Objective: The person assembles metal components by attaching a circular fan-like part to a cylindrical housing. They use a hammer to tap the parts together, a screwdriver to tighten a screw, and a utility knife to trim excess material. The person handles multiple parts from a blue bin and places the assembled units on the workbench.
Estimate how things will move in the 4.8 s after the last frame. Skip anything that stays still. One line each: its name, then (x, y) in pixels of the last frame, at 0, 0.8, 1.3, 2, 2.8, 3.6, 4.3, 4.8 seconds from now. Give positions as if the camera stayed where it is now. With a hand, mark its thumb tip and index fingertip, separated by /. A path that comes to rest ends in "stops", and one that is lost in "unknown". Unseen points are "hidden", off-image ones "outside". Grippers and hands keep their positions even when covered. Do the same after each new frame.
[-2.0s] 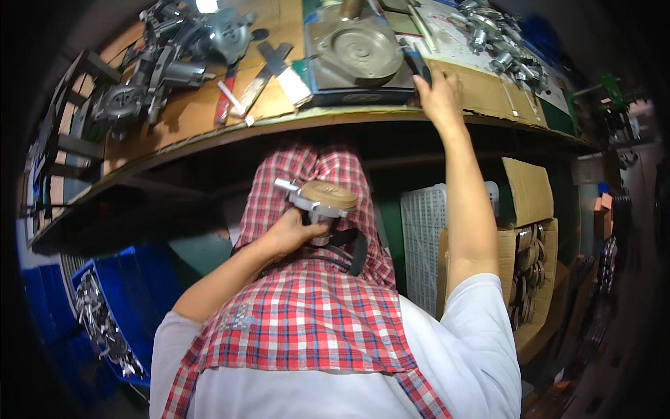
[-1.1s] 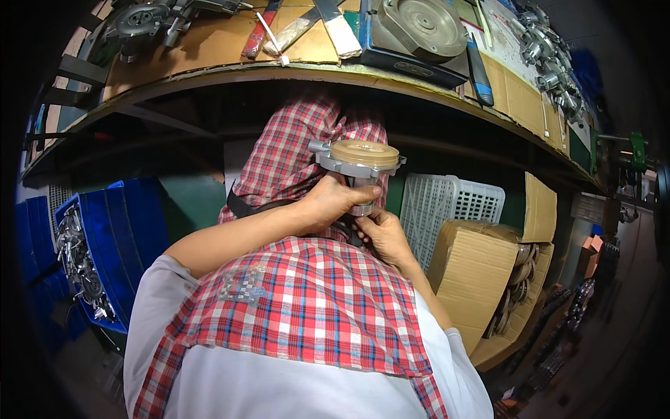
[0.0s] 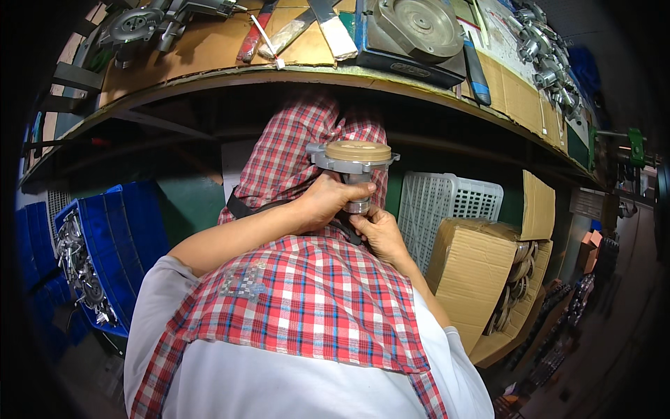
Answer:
metal pump housing with tan impeller: (357, 166) (355, 166) (363, 159) (583, 83) (569, 100) (569, 100) hidden hidden
silver metal pump housing: (134, 27) (134, 27) (134, 27) (134, 27) (134, 27) (134, 27) (134, 27) (143, 38)
tan finned impeller disc: hidden hidden hidden hidden hidden (526, 271) (420, 15) (426, 19)
thin metal rod with white tip: hidden hidden hidden (277, 73) hidden hidden (283, 7) (283, 7)
left hand: (374, 188)/(367, 177) (370, 187)/(364, 178) (378, 190)/(379, 174) (259, 106)/(265, 84) (239, 98)/(249, 71) (217, 104)/(231, 79) (181, 79)/(179, 59) (156, 52)/(148, 42)
right hand: (350, 215)/(349, 215) (352, 214)/(348, 215) (363, 206)/(384, 171) (570, 81)/(579, 92) (549, 252)/(553, 257) (531, 274)/(533, 274) (413, 49)/(423, 28) (499, 62)/(500, 53)

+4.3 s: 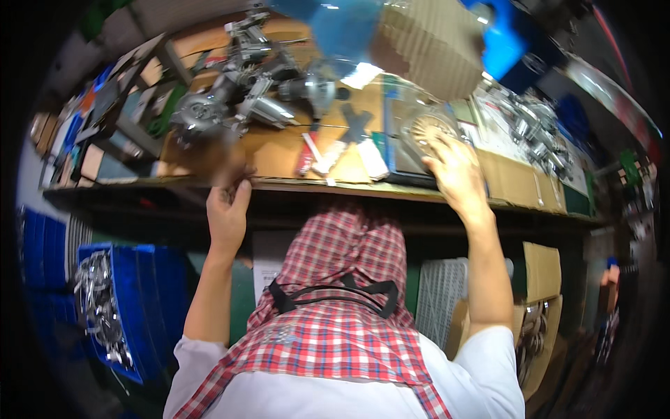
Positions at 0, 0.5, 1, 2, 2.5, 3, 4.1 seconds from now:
silver metal pump housing: (201, 115) (197, 121) (163, 132) (336, 214) (374, 241) (379, 239) (389, 230)
white applicator stick: (481, 119) (481, 119) (474, 113) (499, 136) (400, 242) (411, 248) (481, 117)
left hand: (247, 181)/(243, 162) (208, 140)/(201, 128) (168, 145)/(161, 143) (330, 239)/(330, 211) (368, 261)/(364, 246) (373, 260)/(362, 252) (390, 269)/(378, 237)
right hand: (426, 163)/(432, 142) (493, 157)/(493, 148) (480, 126)/(479, 122) (499, 161)/(495, 151) (435, 268)/(421, 250) (431, 262)/(420, 250) (398, 264)/(389, 237)

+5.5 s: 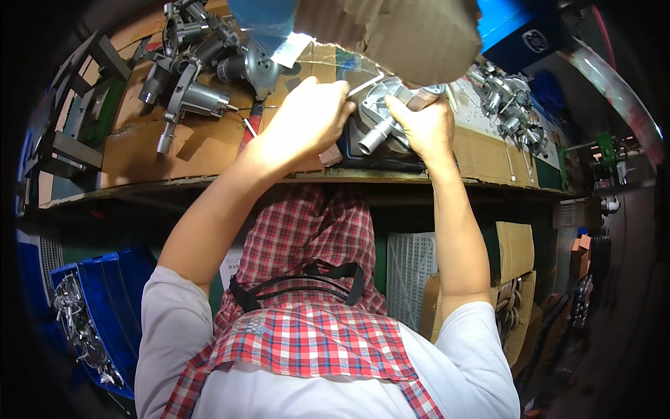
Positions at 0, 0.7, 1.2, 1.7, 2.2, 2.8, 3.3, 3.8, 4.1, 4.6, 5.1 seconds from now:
silver metal pump housing: (385, 113) (419, 110) (415, 106) (418, 108) (415, 113) (403, 118) (403, 118) (403, 118) (403, 118) (403, 118) (396, 114)
thin metal rod with white tip: (364, 85) hidden hidden hidden hidden (367, 100) stops
long tape-wrapped press lever: (620, 100) (620, 100) (624, 136) (624, 174) (573, 209) (562, 173) (526, 178) (514, 177) (508, 174) (638, 131) (636, 131)
left hand: (353, 107)/(337, 104) (445, 114)/(422, 81) (439, 104)/(402, 71) (443, 108)/(407, 75) (438, 108)/(403, 76) (547, 316)/(594, 286) (506, 372)/(528, 340) (495, 369)/(521, 334) (492, 361)/(514, 329) (448, 348)/(481, 350) (251, 236)/(258, 220)
right hand: (386, 101)/(413, 88) (431, 139)/(467, 94) unknown

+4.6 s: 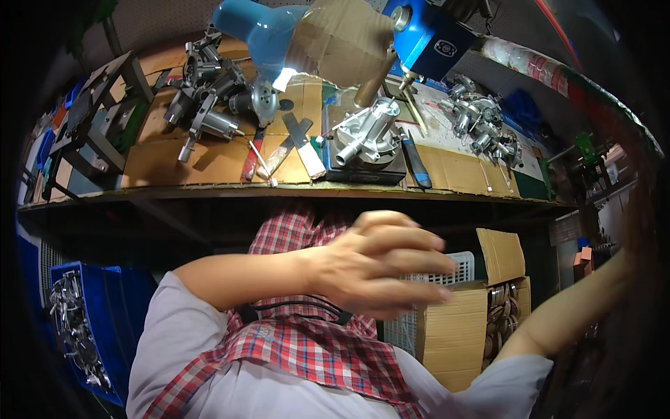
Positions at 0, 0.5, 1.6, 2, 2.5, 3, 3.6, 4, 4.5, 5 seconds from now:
silver metal pump housing: (371, 134) (365, 134) (353, 235) (340, 251) (337, 253) (337, 254) (333, 256) (329, 256) (322, 256) (320, 255)
tan finned impeller disc: hidden hidden (353, 214) (340, 232) (337, 235) (338, 236) (333, 240) (328, 237) (321, 238) (319, 237)
left hand: (414, 302)/(443, 293) (249, 225)/(256, 208) (359, 238)/(357, 224) (354, 261)/(353, 246) (352, 262)/(351, 248) (350, 263)/(351, 250) (348, 264)/(348, 253) (339, 264)/(345, 253) (325, 264)/(344, 252) (320, 263)/(343, 250)

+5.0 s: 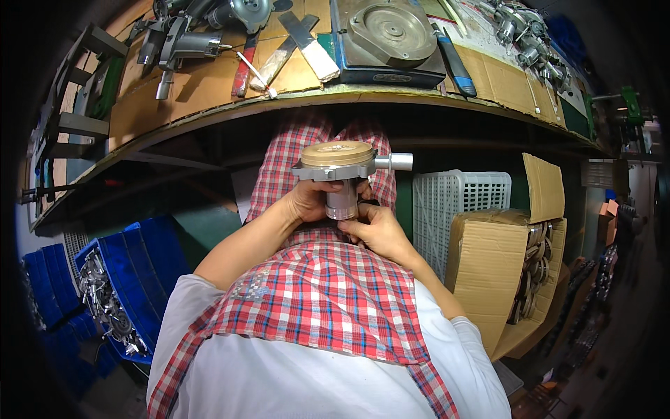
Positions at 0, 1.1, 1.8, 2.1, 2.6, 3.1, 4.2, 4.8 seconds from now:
silver metal pump housing: (339, 176) (347, 179) (338, 175) (331, 176) (356, 189) (360, 198) (338, 180) (335, 182)
tan finned impeller disc: (337, 153) (349, 161) (335, 159) (332, 162) (359, 184) (364, 199) (338, 160) (333, 162)
flat blade with white taped handle: (310, 48) (310, 48) (310, 48) (303, 37) (469, 170) (486, 220) (406, 72) (289, 54)
left hand: (339, 188)/(367, 168) (366, 190)/(364, 169) (357, 185)/(353, 167) (354, 185)/(349, 166) (367, 208)/(367, 176) (369, 222)/(370, 183) (360, 189)/(355, 167) (355, 188)/(353, 171)
right hand: (340, 224)/(344, 225) (378, 193)/(385, 160) (332, 92)/(326, 72) (301, 48)/(313, 25) (439, 148)/(431, 127) (482, 207)/(442, 224) (365, 63)/(364, 80) (338, 133)/(332, 101)

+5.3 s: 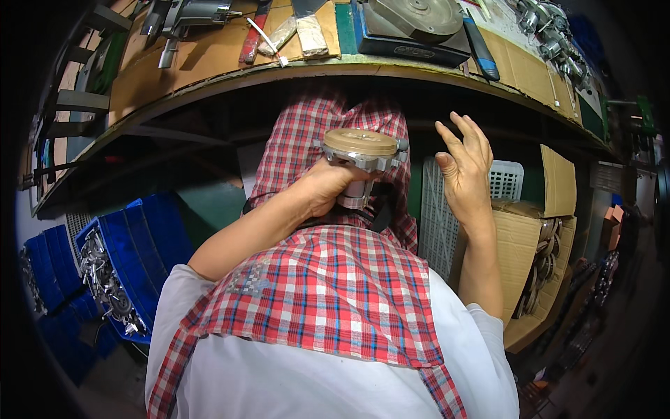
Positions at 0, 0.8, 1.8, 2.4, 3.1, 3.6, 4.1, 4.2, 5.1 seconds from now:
silver metal pump housing: (360, 163) (344, 164) (333, 173) (351, 160) (329, 163) (326, 165) (344, 149) (350, 140) (358, 148)
tan finned impeller disc: (360, 141) (341, 139) (331, 149) (352, 167) (330, 170) (327, 172) (342, 149) (346, 136) (355, 126)
thin metal rod with white tip: hidden (404, 158) hidden hidden (328, 102) (329, 107) (331, 112) stops
left hand: (376, 178)/(376, 159) (352, 176)/(375, 146) (332, 183)/(362, 159) (320, 143)/(333, 121) (316, 127)/(309, 145) (314, 128)/(308, 148) (312, 118)/(328, 119) (327, 141)/(340, 123) (372, 163)/(372, 149)
right hand: (431, 156)/(440, 128) (424, 153)/(393, 179) (366, 175)/(364, 143) (395, 134)/(370, 163) (360, 141)/(350, 157) (355, 139)/(347, 157) (383, 124)/(361, 133) (397, 122)/(376, 122) (368, 198)/(362, 205)

